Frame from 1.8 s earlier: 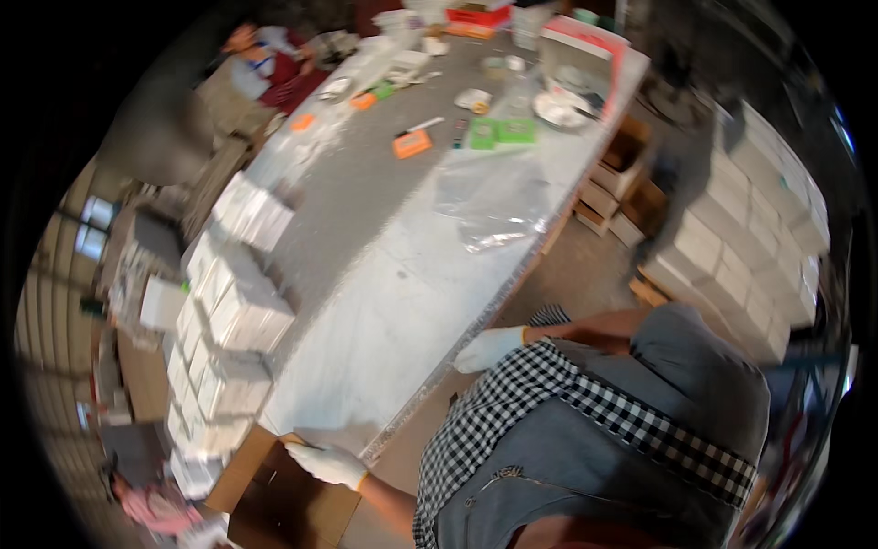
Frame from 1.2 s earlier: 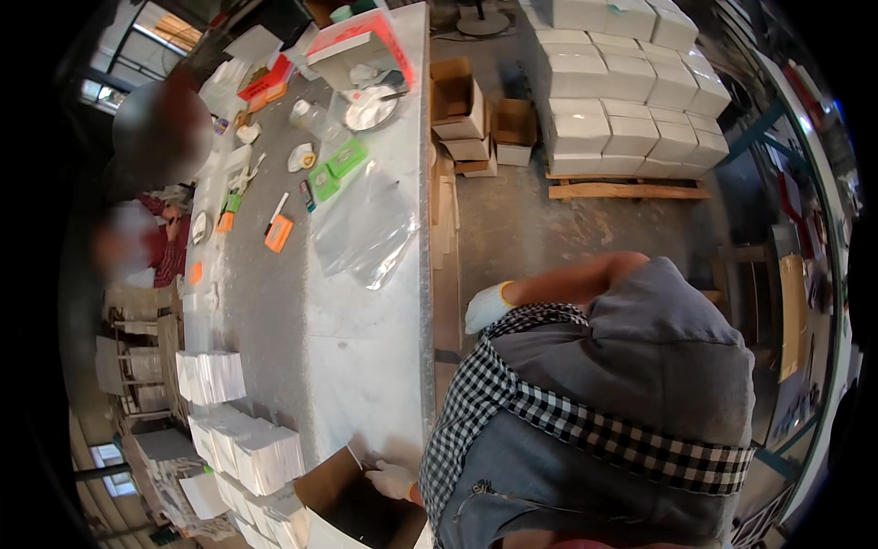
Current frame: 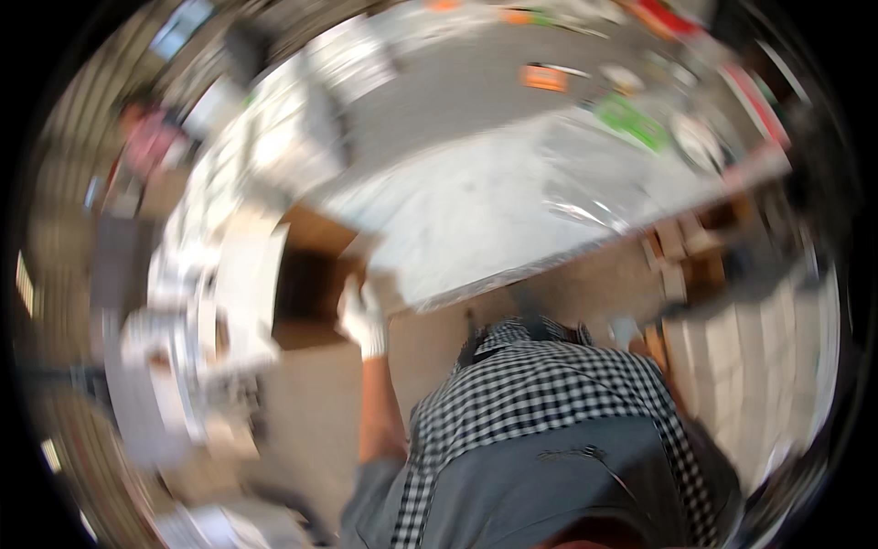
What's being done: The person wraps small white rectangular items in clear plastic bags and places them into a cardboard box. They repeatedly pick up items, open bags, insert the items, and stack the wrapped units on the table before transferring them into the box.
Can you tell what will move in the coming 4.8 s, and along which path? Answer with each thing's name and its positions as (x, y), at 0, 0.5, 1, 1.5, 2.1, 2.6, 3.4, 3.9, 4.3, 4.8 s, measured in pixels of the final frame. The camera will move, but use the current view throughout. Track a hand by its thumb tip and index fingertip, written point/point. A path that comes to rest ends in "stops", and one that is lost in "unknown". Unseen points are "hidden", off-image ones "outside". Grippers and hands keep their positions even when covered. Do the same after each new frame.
red tape dispenser: hidden hidden hidden hidden hidden hidden (643, 176) (657, 187) (665, 188) (694, 213)
small open white carton: (724, 222) (724, 222) (724, 222) (724, 222) (665, 204) (592, 294) stops
small open white carton: (669, 240) (669, 240) (669, 240) (669, 240) (669, 254) (619, 258) stops
left hand: (367, 284)/(352, 276) (534, 227)/(526, 210) (686, 236)/(688, 224) (687, 199)/(689, 176) (677, 202)/(685, 178) (671, 201)/(691, 177) (655, 214)/(661, 183) (645, 206)/(654, 187) (672, 201)/(690, 174) (681, 206)/(697, 179)
right hand: (606, 327)/(603, 317) (615, 322)/(612, 325) (709, 259)/(696, 262) (723, 240)/(715, 243) (695, 215)/(684, 221) (658, 234)/(655, 240) (650, 184)/(649, 184) (657, 199)/(654, 199) (665, 195)/(663, 199) (694, 219)/(689, 227)

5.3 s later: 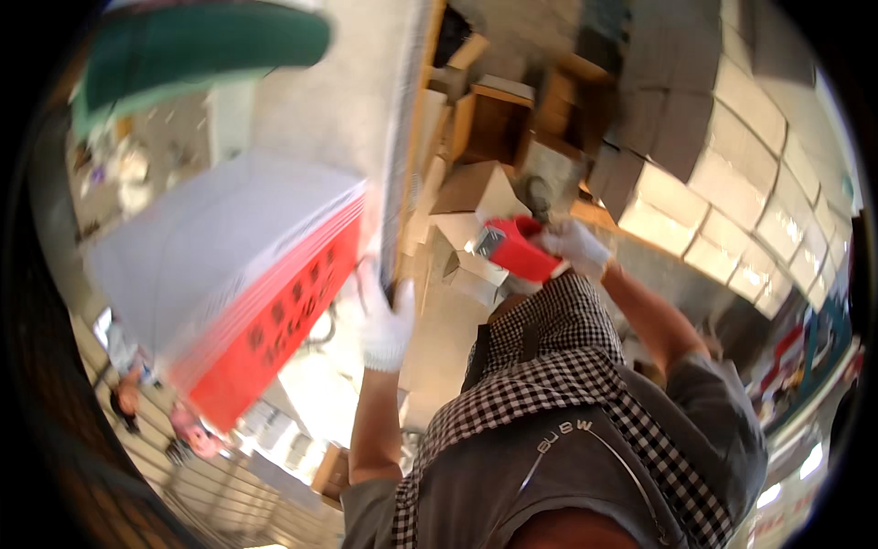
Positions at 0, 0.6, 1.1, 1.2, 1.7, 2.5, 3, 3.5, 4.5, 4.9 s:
white cardboard box with brown interior: (331, 471) (331, 471) (331, 471) (331, 471) (331, 471) (339, 474) (345, 469) (343, 481) stops
red tape dispenser: (519, 248) (440, 420) (384, 483) (386, 481) (401, 482) (360, 469) (363, 480) stops
left hand: (404, 279)/(363, 260) (446, 434)/(433, 412) (387, 478)/(381, 462) (387, 476)/(383, 462) (399, 478)/(404, 475) (363, 461)/(365, 464) (393, 468)/(376, 462) (370, 478)/(371, 474) (373, 445)/(374, 441) (385, 449)/(388, 444)
right hand: (535, 240)/(534, 245) (462, 384)/(458, 386) (396, 456)/(394, 443) (402, 452)/(398, 436) (441, 403)/(439, 391) (341, 454)/(316, 440) (337, 442)/(315, 430) (330, 458)/(332, 448) (331, 432)/(322, 424) (343, 366)/(337, 348)

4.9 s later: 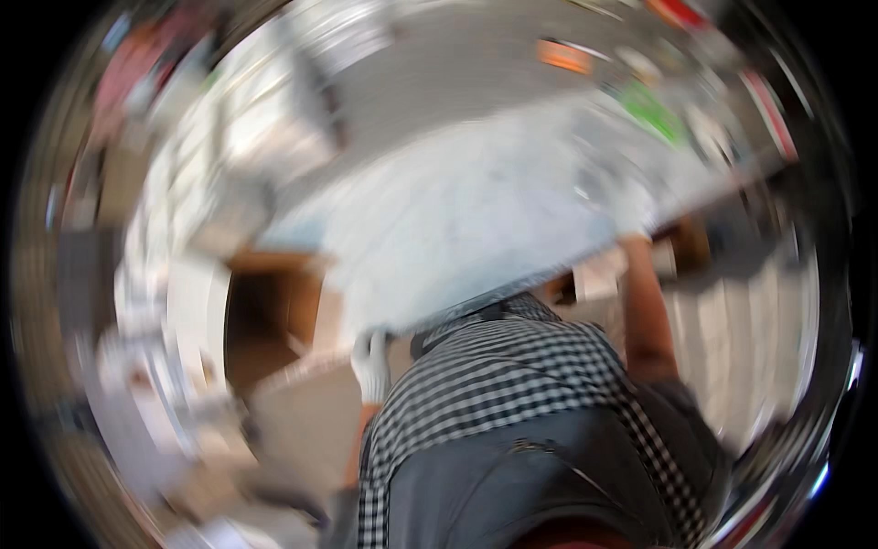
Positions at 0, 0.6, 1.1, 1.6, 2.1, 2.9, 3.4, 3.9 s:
clear plastic bag: hidden hidden hidden hidden hidden (620, 146) (554, 208) (528, 199)
pile of clear plastic bags: (613, 165) (613, 165) (613, 165) (613, 165) (609, 153) (641, 152) stops
left hand: (384, 333)/(387, 333) (446, 349)/(447, 347) (428, 390)/(429, 394) (433, 379)/(429, 380) (444, 346)/(435, 341) (486, 269)/(477, 260) (516, 178)/(519, 181) (485, 176)/(492, 176)
right hand: (603, 181)/(611, 170) (592, 125)/(595, 103) (605, 124)/(604, 106) (633, 113)/(631, 110) (606, 157)/(615, 146) (621, 120)/(615, 114) (564, 234)/(561, 207) (542, 207)/(542, 174)

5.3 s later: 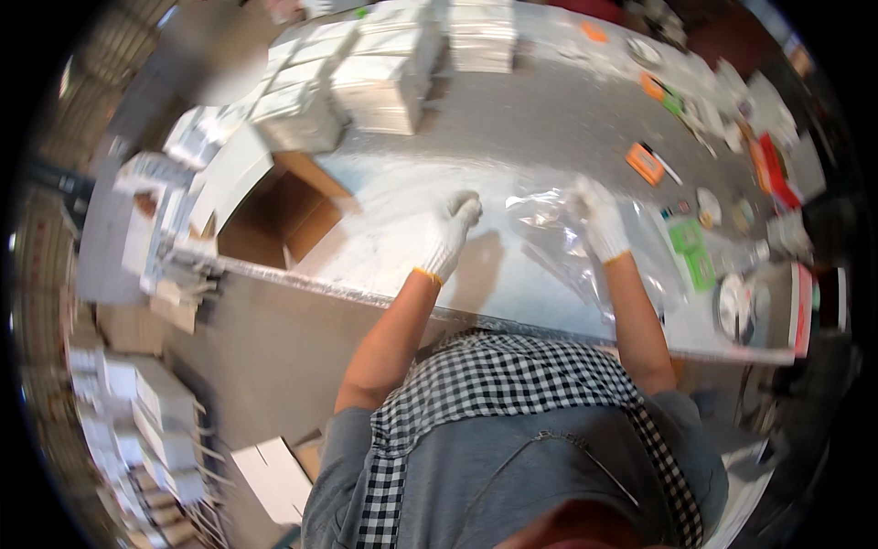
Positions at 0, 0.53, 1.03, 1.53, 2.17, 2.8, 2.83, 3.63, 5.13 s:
large brown taped carton: (310, 456) (310, 456) (332, 506) (325, 489) (332, 469) (339, 451) (338, 450) (353, 465) hidden
flattened white carton: (273, 478) (273, 478) (271, 505) (270, 496) (261, 447) (266, 410) (267, 411) (267, 424) (272, 385)
clear plastic bag: (562, 233) (582, 218) (593, 178) (588, 203) (602, 216) (589, 231) (587, 230) (570, 213) (530, 216)
left hand: (475, 201)/(479, 198) (341, 376)/(349, 374) (331, 420)/(331, 427) (341, 414)/(341, 431) (372, 401)/(368, 418) (401, 398)/(388, 409) (400, 394)/(389, 402) (415, 447)/(420, 461) (512, 196)/(507, 192)
right hand: (578, 184)/(572, 181) (587, 192)/(597, 183) (587, 178)/(593, 170) (593, 196)/(596, 182) (595, 207)/(607, 200) (591, 219)/(598, 204) (589, 218)/(597, 204) (584, 204)/(592, 195) (535, 179)/(532, 179)

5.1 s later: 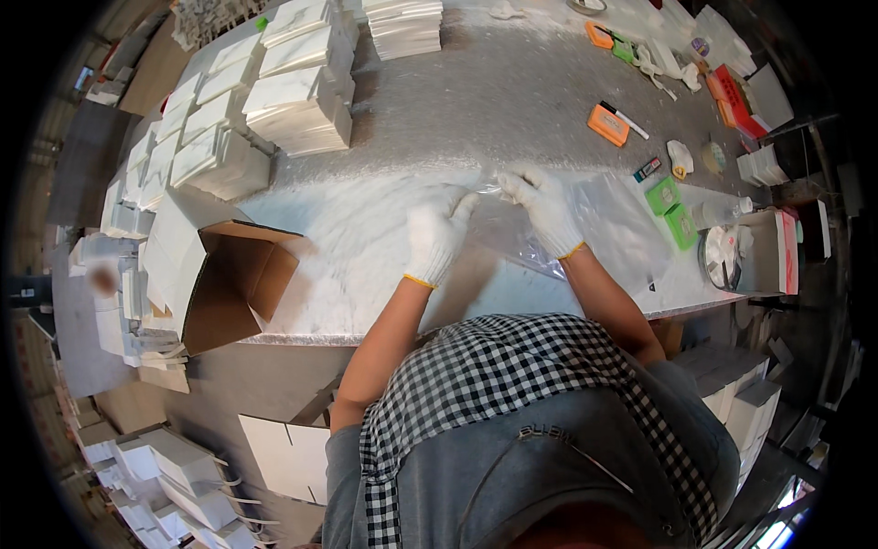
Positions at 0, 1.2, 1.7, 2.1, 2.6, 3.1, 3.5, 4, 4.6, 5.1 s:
clear plastic bag: (501, 220) (446, 211) (406, 220) (385, 218) (432, 235) (429, 233) (430, 239) (428, 239) (436, 242) (400, 249)
pile of clear plastic bags: (615, 233) (569, 220) (589, 229) stops
left hand: (476, 201)/(470, 196) (372, 196)/(370, 200) (332, 190)/(329, 191) (354, 196)/(345, 191) (415, 208)/(389, 191) (369, 201)/(369, 194) (370, 205)/(374, 200) (377, 205)/(358, 203) (407, 214)/(403, 204) (291, 239)/(299, 229)
right hand: (501, 180)/(496, 177) (564, 143)/(562, 140) (491, 179)/(481, 157) (373, 204)/(366, 195) (396, 177)/(396, 187) (404, 190)/(393, 188) (418, 193)/(412, 198) (421, 204)/(411, 203) (422, 204)/(411, 204) (524, 169)/(527, 162)

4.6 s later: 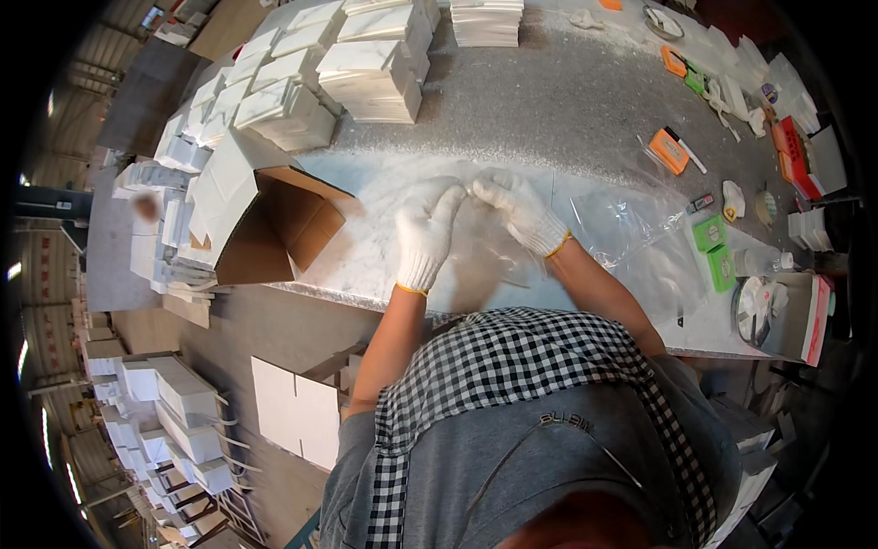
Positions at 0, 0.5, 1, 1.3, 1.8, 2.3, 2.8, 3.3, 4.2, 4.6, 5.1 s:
clear plastic bag: (480, 226) (445, 228) (373, 273) (367, 267) (391, 241) (457, 239) (455, 255) (464, 249) (460, 211) (459, 196) (450, 203)
left hand: (458, 194)/(456, 185) (342, 195)/(351, 187) (260, 227)/(270, 207) (302, 192)/(309, 174) (383, 122)/(378, 108) (469, 183)/(468, 162) (480, 213)/(482, 196) (482, 247)/(484, 221) (481, 251)/(483, 229) stops
right hand: (474, 187)/(463, 186) (579, 176)/(583, 170) (665, 178)/(673, 151) (398, 307)/(378, 246) (424, 269)/(421, 253) (473, 291)/(477, 282) (458, 334)/(458, 329) (465, 347)/(477, 350) (491, 172)/(510, 162) (498, 159)/(502, 156) (479, 165)/(480, 156)

